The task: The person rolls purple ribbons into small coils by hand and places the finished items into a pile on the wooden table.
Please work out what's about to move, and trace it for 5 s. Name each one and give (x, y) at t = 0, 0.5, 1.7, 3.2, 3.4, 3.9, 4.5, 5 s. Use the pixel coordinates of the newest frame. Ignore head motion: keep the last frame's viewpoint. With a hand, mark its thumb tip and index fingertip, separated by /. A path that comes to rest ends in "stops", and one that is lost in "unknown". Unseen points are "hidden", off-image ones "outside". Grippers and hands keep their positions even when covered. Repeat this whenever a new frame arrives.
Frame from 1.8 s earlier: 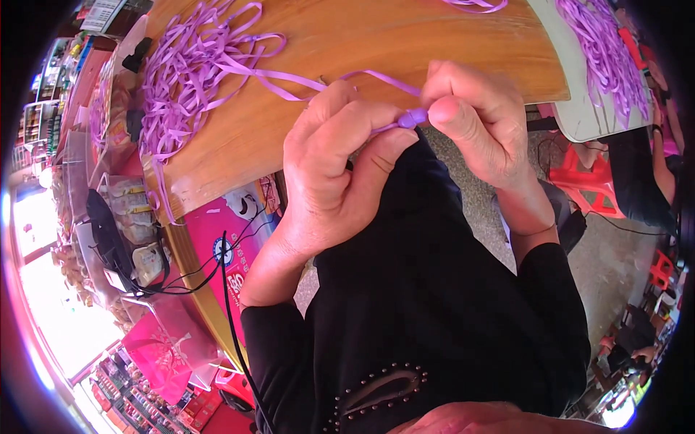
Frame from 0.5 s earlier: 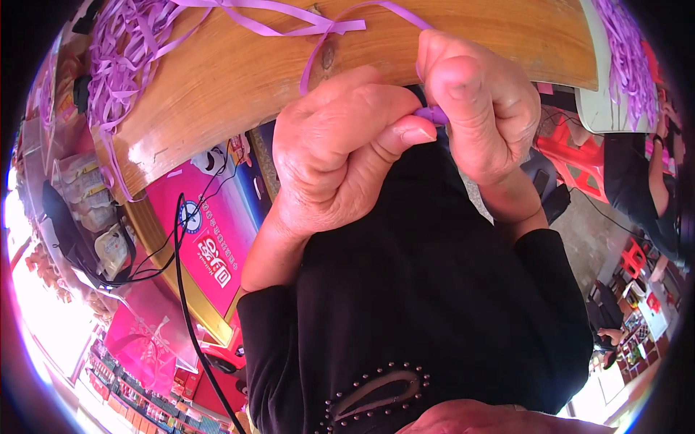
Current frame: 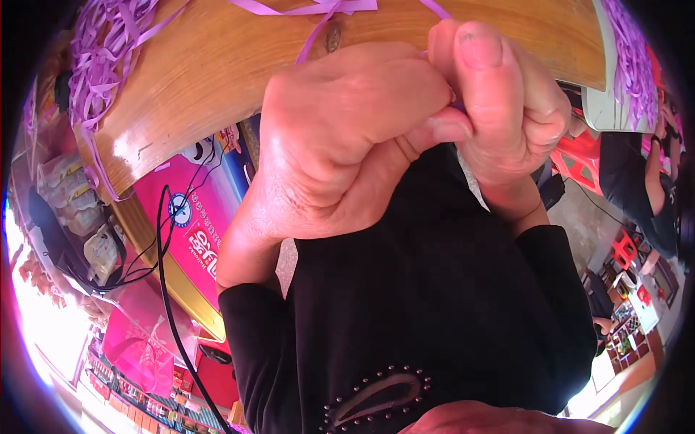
purple ribbon with bead: (454, 104) (443, 32) (407, 6) (414, 3) (426, 5) (428, 23) (450, 33) outside
left hand: (452, 134)/(450, 91) (482, 141)/(480, 105) (368, 7)/(407, 24) (397, 8)/outside (409, 14)/(414, 1) (423, 32)/(420, 17) (451, 48)/(443, 34) (447, 14)/(447, 6)
right hand: (466, 49)/(427, 73) (475, 69)/(450, 50) outside (432, 20)/outside (434, 25)/outside (446, 38)/outside (458, 56)/(460, 1) (482, 23)/outside

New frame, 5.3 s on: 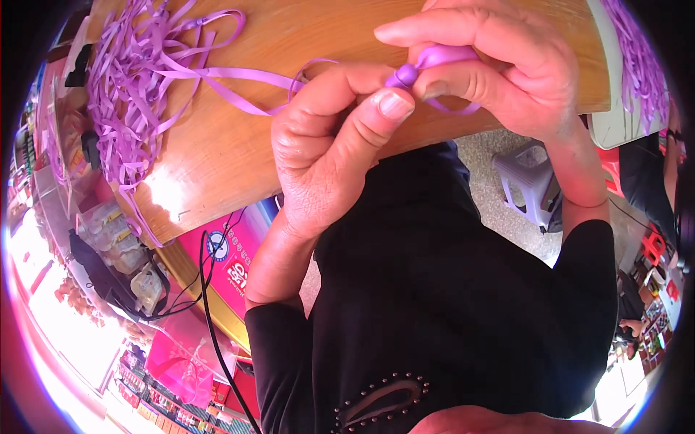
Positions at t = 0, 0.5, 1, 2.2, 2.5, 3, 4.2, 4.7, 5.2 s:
purple ribbon with bead: (406, 75) (402, 77) (414, 43) hidden hidden hidden hidden hidden hidden
left hand: (399, 99)/(402, 90) (409, 114)/(392, 72) (385, 92)/(388, 71) unknown
right hand: (438, 90)/(411, 30) (430, 74)/(405, 29) (440, 44)/(415, 11) unknown

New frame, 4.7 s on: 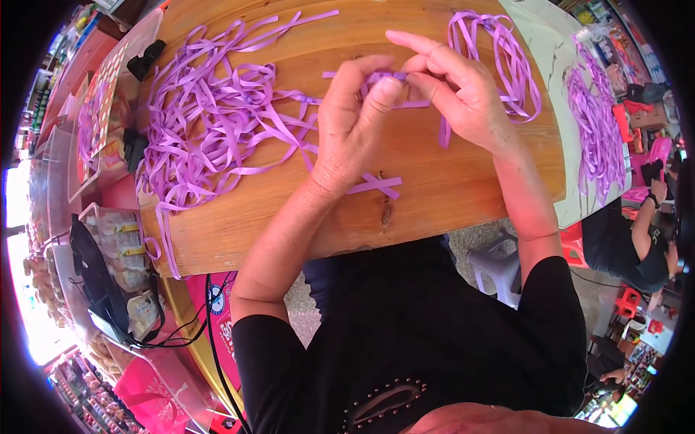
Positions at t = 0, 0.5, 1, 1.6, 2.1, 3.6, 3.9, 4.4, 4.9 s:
purple ribbon with bead: (395, 78) (385, 41) (419, 105) (406, 118) (409, 93) (405, 95) (402, 97) (407, 93) (397, 87)
left hand: (392, 83)/(385, 66) (283, 55)/(279, 55) (414, 97)/(419, 74) (383, 85)/(383, 55) (395, 101)/(395, 94) (383, 100)/(379, 89) (384, 98)/(380, 90) (390, 98)/(389, 88) (396, 101)/(393, 93)
right hand: (417, 77)/(394, 40) (485, 44)/(472, 36) (428, 107)/(413, 76) (429, 100)/(418, 87) (426, 103)/(413, 85) (432, 101)/(423, 78) (426, 97)/(423, 90) (426, 107)/(409, 99) (411, 104)/(401, 89)

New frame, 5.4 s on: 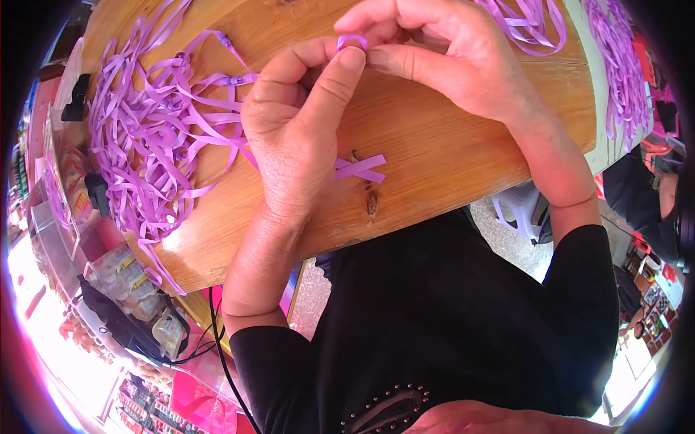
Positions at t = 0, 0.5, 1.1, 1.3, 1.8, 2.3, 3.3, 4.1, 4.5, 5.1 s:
purple ribbon with bead: (352, 42) (338, 64) (354, 46) (354, 49) (361, 49) (367, 52) (358, 47) (363, 49) (361, 51) (357, 42)
left hand: (350, 53)/(350, 43) (353, 60)/(351, 54) (354, 58)/(347, 47) (352, 56)/(347, 51) (359, 57)/(350, 49) (356, 68)/(361, 50) (335, 56)/(363, 41) (346, 59)/(343, 48) (341, 51)/(353, 36) (327, 47)/(344, 42)
right hand: (375, 39)/(351, 18) (407, 73)/(379, 29) (385, 47)/(385, 34) (397, 50)/(393, 40) (400, 50)/(399, 41) (390, 42)/(383, 42) (398, 45)/(387, 27) (400, 47)/(386, 38) (399, 43)/(387, 24) (395, 39)/(383, 2)

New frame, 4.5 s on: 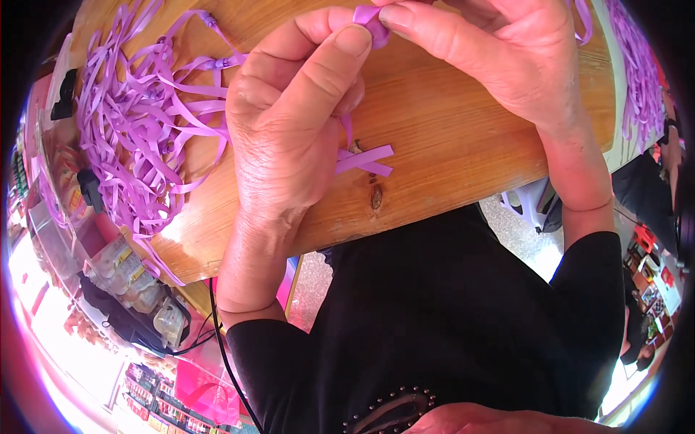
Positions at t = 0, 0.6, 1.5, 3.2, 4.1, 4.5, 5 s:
left hand: (345, 24)/(360, 7) (328, 20)/(349, 14) (321, 27)/(315, 17) (353, 35)/(355, 26) (344, 38)/(339, 16) (347, 37)/(367, 18) (333, 30)/(356, 12)
right hand: (420, 16)/outside (416, 11)/outside (404, 21)/outside (388, 36)/(370, 10) (409, 44)/(414, 13) (401, 4)/(382, 20) (419, 23)/outside

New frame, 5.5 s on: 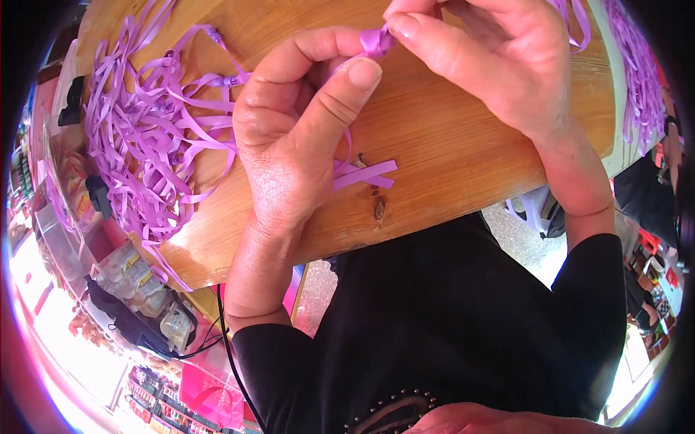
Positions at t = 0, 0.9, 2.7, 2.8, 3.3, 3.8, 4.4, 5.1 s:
purple ribbon with bead: (375, 42) (375, 47) (270, 241) (378, 114) (449, 141) (499, 114) (463, 65) (470, 46)
left hand: (349, 67)/(356, 38) (341, 59)/(350, 53) unknown
right hand: (408, 35)/(401, 28) (410, 40)/outside (495, 67)/(481, 55) (509, 50)/(496, 38) (529, 88)/(510, 62) (557, 93)/(552, 72) (524, 62)/(507, 41) (532, 56)/(550, 29)

